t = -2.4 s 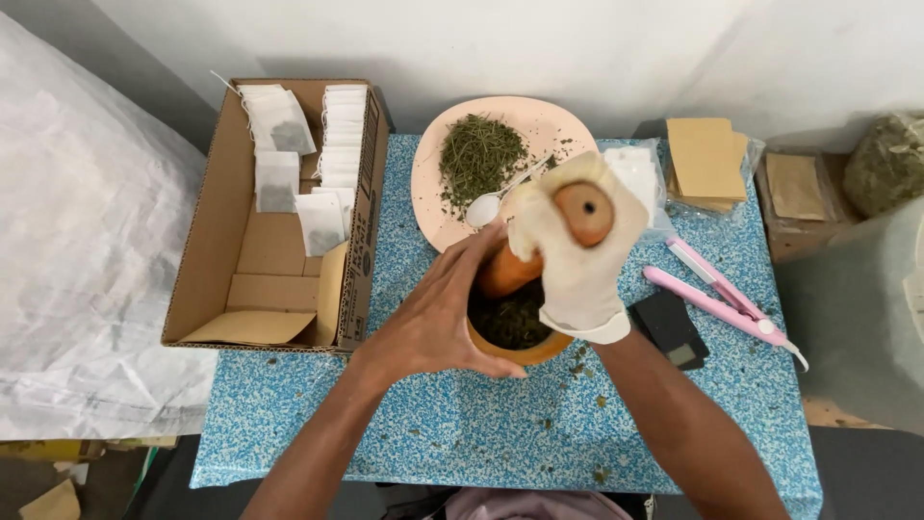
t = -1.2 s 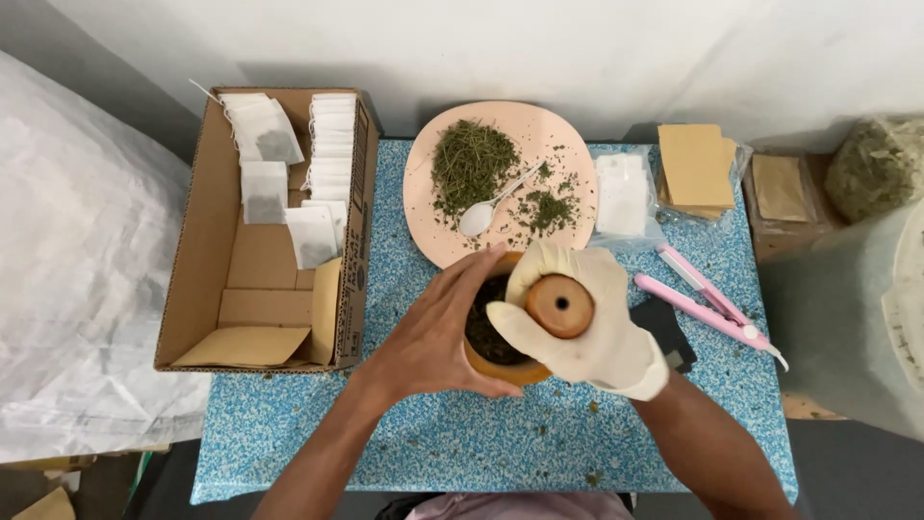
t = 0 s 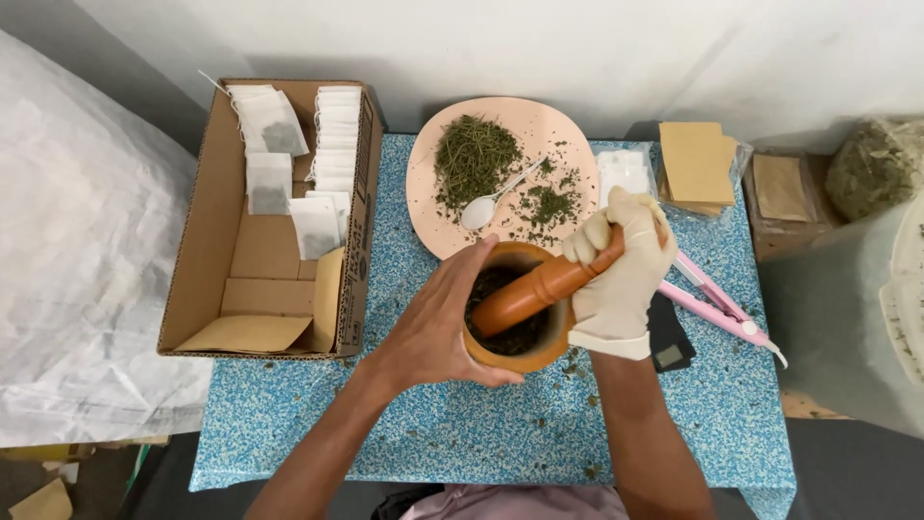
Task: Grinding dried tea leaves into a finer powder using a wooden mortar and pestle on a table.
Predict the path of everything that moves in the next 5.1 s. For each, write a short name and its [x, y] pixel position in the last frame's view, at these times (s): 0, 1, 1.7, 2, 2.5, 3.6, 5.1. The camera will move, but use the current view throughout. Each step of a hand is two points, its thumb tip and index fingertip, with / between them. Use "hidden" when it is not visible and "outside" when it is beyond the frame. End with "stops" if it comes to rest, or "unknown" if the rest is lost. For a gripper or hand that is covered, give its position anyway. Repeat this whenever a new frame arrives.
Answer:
wooden pestle: [546, 285] [555, 255] [541, 274] [535, 288] [558, 281] [557, 273] [569, 299]
right hand: [610, 197]/[617, 221] [515, 219]/[533, 231] [494, 235]/[514, 242] [484, 257]/[507, 260] [548, 225]/[563, 238] [568, 212]/[579, 221] [595, 261]/[598, 280]

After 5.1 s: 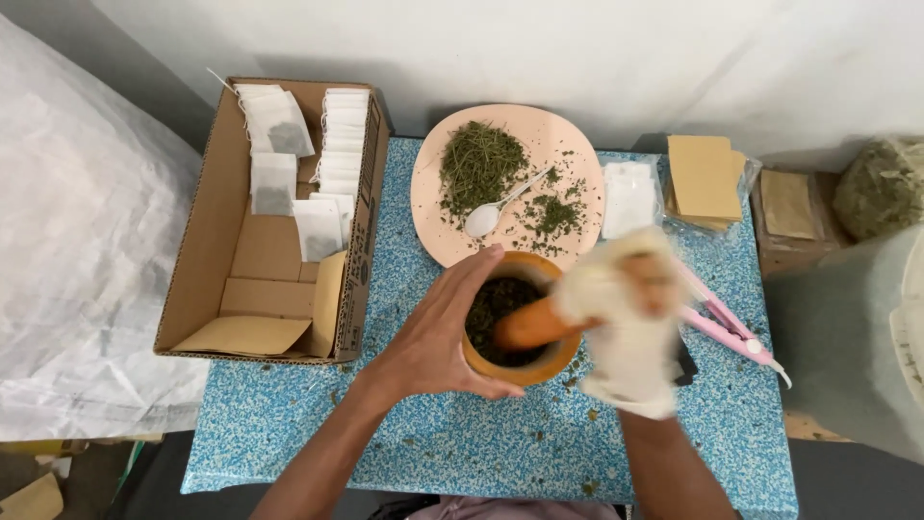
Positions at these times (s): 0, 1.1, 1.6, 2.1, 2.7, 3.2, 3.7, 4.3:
wooden pestle: [572, 311] [543, 299] [540, 297] [548, 296] [552, 291] [557, 309] [606, 331] [544, 317]
right hand: [600, 272]/[602, 292] [538, 275]/[553, 269] [528, 290]/[549, 281] [515, 293]/[544, 281] [524, 279]/[557, 272] [504, 309]/[533, 286] [570, 323]/[609, 306] [512, 290]/[536, 279]

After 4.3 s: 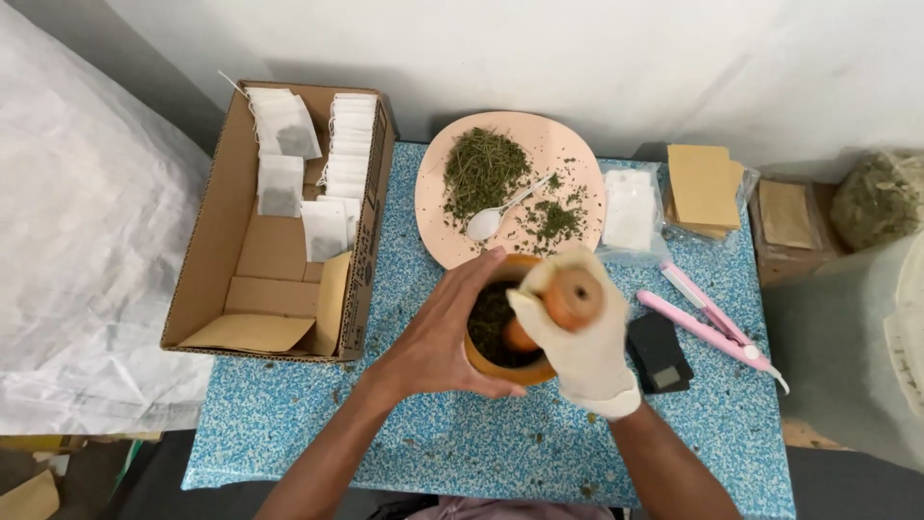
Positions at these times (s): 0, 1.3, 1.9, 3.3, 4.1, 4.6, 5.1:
wooden pestle: [546, 316] [537, 315] [545, 306] [558, 294] [548, 293] [566, 328] [568, 315]
right hand: [515, 290]/[538, 279] [528, 274]/[559, 267] [508, 282]/[546, 270] [506, 273]/[540, 259] [499, 280]/[529, 262] [512, 323]/[540, 301] [520, 301]/[553, 286]

